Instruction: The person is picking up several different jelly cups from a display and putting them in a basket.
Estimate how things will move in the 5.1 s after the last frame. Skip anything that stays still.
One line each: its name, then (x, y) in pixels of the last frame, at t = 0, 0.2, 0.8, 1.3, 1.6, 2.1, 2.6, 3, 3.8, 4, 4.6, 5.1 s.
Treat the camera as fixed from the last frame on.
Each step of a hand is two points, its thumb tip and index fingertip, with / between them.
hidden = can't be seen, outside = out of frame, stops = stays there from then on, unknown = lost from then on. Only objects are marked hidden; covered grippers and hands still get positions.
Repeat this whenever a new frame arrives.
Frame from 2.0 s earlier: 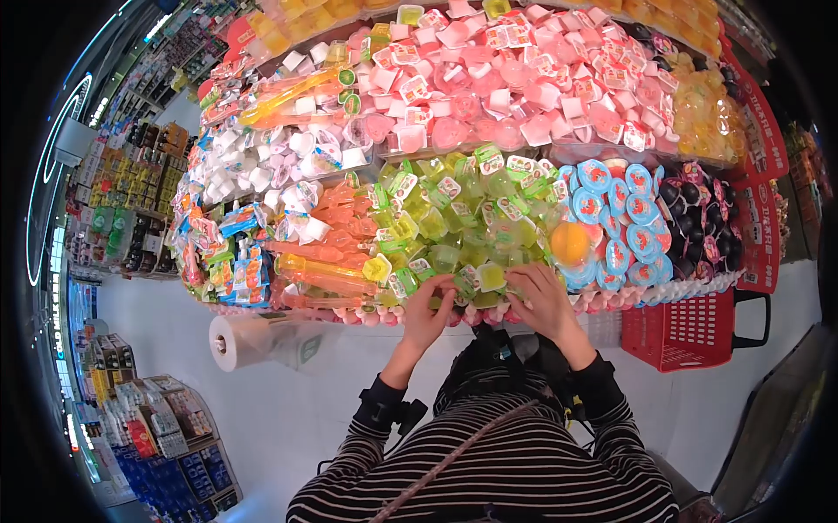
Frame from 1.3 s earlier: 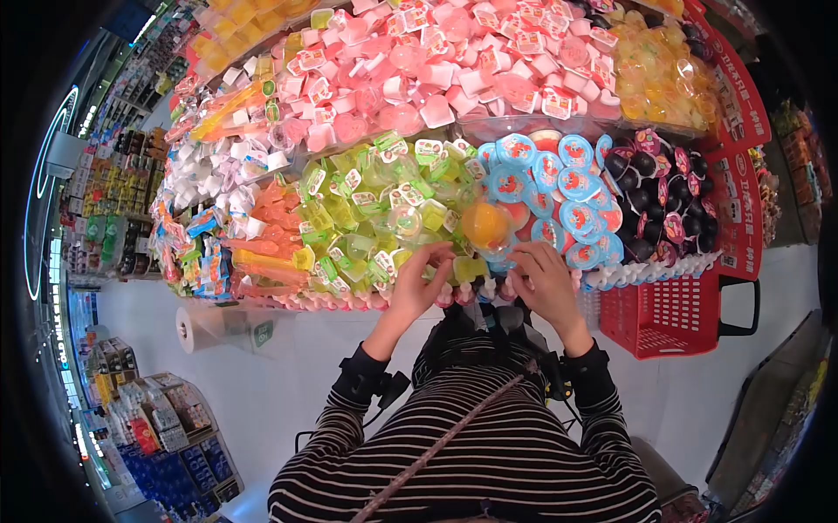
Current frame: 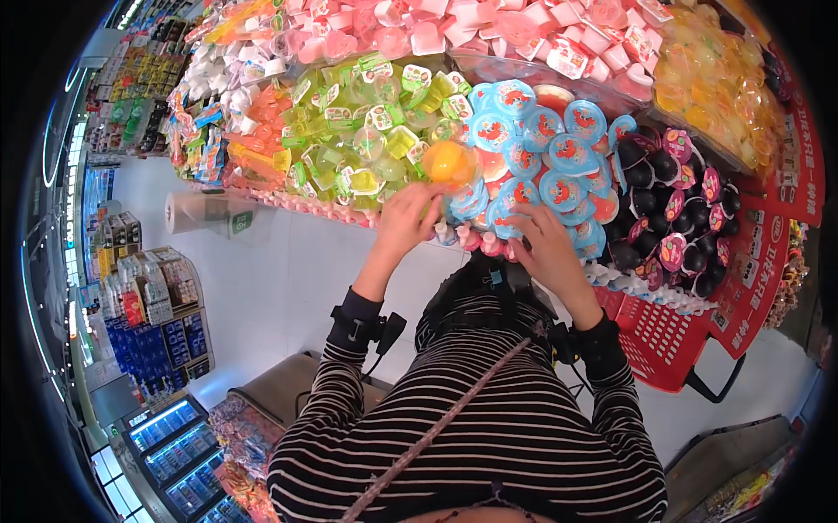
large clear cup of orange jelly: (448, 163) (448, 163) (448, 163) (445, 162) (449, 162) (451, 166) (455, 177) (441, 199) (429, 182) (435, 183) (449, 163) (449, 165)
left hand: (437, 195)/(441, 182) (421, 195)/(425, 182) (399, 184)/(402, 169) (398, 187)/(399, 174) (397, 191)/(398, 178) (409, 188)/(403, 163) (430, 204)/(423, 158) (424, 214)/(436, 169) (411, 184)/(419, 167) (416, 188)/(425, 176) (403, 164)/(424, 149) (406, 164)/(426, 152)
right hand: (514, 240)/(514, 219) (505, 227)/(504, 205) (471, 185)/(470, 150) (440, 182)/(439, 147) (443, 180)/(442, 141) (448, 182)/(447, 139) (453, 188)/(462, 140) (444, 207)/(446, 164) (452, 180)/(443, 150) (455, 181)/(448, 152) (475, 159)/(466, 142) (474, 162)/(465, 145)

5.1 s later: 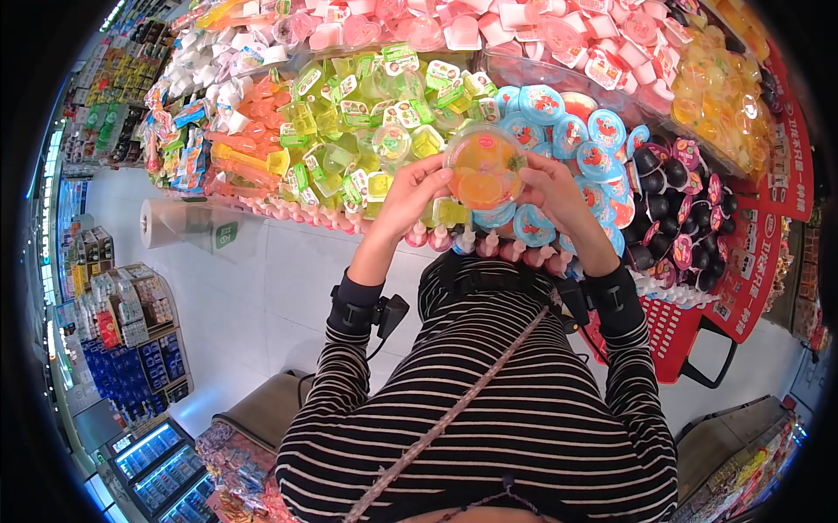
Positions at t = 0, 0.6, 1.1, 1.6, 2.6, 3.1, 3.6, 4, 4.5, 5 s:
large clear cup of orange jelly: (484, 169) (475, 174) (487, 176) (492, 189) (479, 177) (485, 164) (465, 121) (380, 91) (269, 53) outside
left hand: (447, 166)/(462, 154) (443, 165)/(455, 145) (456, 190)/(457, 139) (457, 216)/(466, 152) (446, 206)/(450, 149) (423, 192)/(417, 158) (394, 213)/(385, 185) (322, 201)/(316, 176) (253, 183)/(253, 163) (242, 161)/(243, 146)
right hand: (518, 166)/(502, 148) (517, 154)/(499, 139) (506, 147)/(481, 159) (498, 160)/(485, 176) (482, 179)/(485, 150) (489, 175)/(498, 130) (470, 143)/(478, 78) (386, 112)/(388, 48) (268, 68)/(279, 19) outside

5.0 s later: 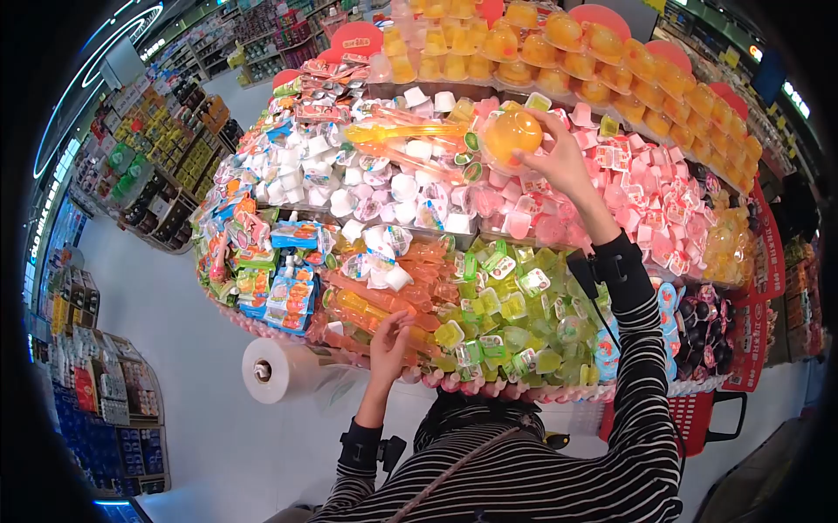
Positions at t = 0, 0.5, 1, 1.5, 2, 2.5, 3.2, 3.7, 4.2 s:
large clear cup of orange jelly: (511, 136) (514, 50) (518, 21) (519, 21) (515, 24) (509, 28) (505, 30) hidden hidden
left hand: (406, 326)/(405, 309) (412, 316)/(411, 300) (412, 308)/(410, 292) (421, 303)/(417, 286) (426, 303)/(421, 286) unknown
right hand: (514, 150)/(524, 108) (514, 51)/(525, 28) (516, 24)/(520, 7) (516, 21)/(514, 5) (513, 21)/(515, 6) (500, 60)/(491, 33) (496, 53)/(490, 42) (501, 73)/(499, 42) (524, 131)/(525, 96)

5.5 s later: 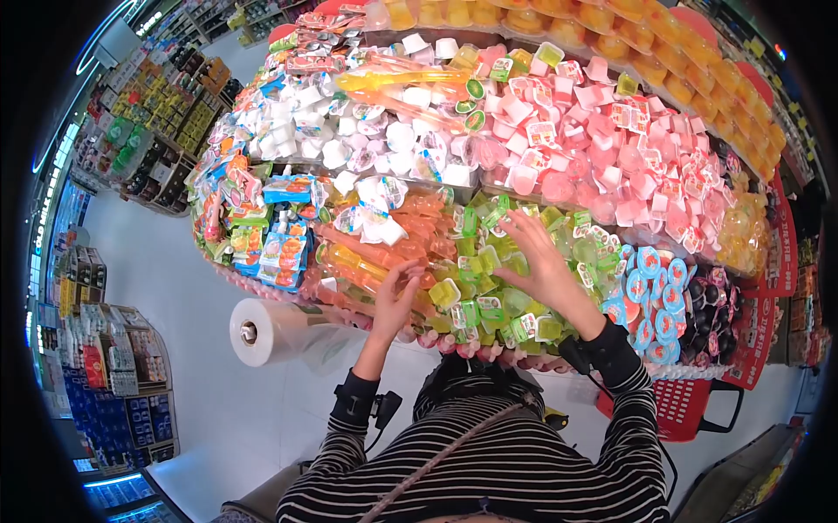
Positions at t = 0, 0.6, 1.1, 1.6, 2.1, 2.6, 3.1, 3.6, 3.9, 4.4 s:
left hand: (416, 275)/(416, 259) (412, 280)/(413, 264) (425, 287)/(428, 270) (442, 288)/(445, 270) (490, 300)/(495, 282) (547, 322)/(552, 307) (564, 329)/(573, 315) (580, 335)/(588, 327) (582, 341)/(589, 331) (597, 339)/(605, 329)
right hand: (500, 268)/(504, 218) (485, 292)/(491, 244) (481, 310)/(489, 269) (496, 318)/(499, 284) (551, 336)/(549, 317) (611, 343)/(613, 329) (616, 343)/(618, 330) (620, 344)/(623, 332) (621, 345)/(623, 334) (638, 348)/(640, 337)

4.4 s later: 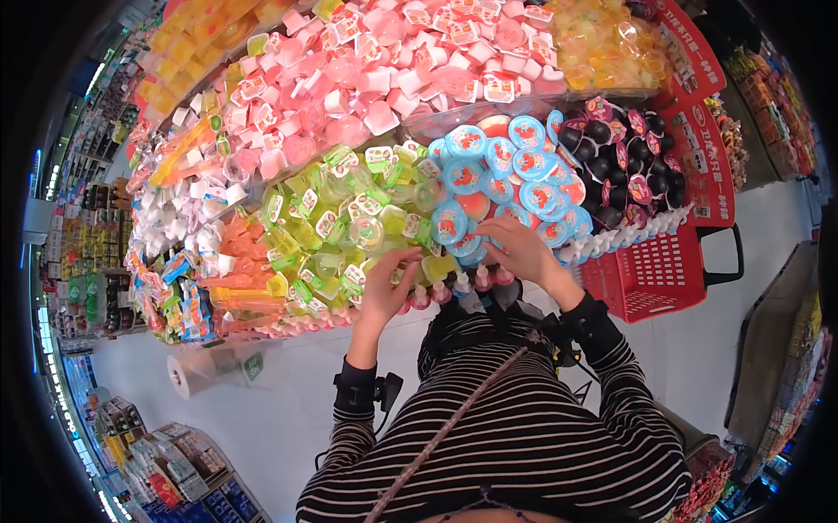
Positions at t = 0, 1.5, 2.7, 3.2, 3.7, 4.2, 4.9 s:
black jelly cup with pink lid: (659, 182) (659, 182) (659, 182) (659, 182) (659, 182) (664, 188) (675, 189)
left hand: (413, 261)/(417, 247) (509, 249)/(508, 233) (535, 229)/(533, 215) (558, 224)/(555, 212) (575, 214)/(572, 201) (574, 213)/(572, 200) (575, 206)/(574, 192)
right hand: (487, 245)/(480, 232) (567, 242)/(562, 230) (599, 222)/(594, 210) (630, 223)/(626, 211) (666, 182)/(668, 170) (658, 192)/(663, 176) (672, 191)/(675, 174)

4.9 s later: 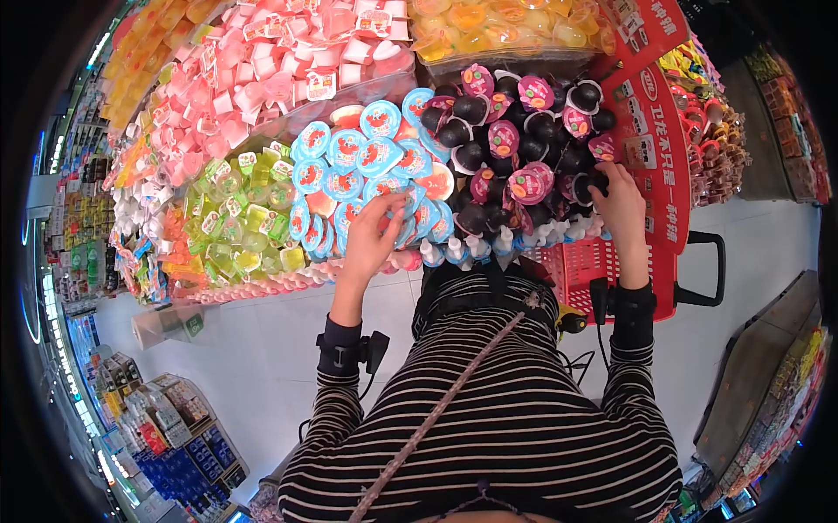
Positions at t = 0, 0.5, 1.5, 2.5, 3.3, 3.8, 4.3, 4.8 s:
black jelly cup with pink lid: hidden hidden outside outside (386, 6) (388, 141) (394, 187) (400, 199)
left hand: (402, 209)/(404, 192) (392, 210)/(392, 193) (380, 201)/(379, 186) (379, 202)/(378, 191) (383, 204)/(383, 187) (386, 203)/(370, 176) (390, 206)/(374, 169) (401, 214)/(387, 179)
right hand: (592, 189)/(598, 166) (579, 151)/(584, 137) outside outside (416, 7)/outside (408, 134)/(410, 124) (408, 173)/(410, 161) (401, 183)/(403, 172)

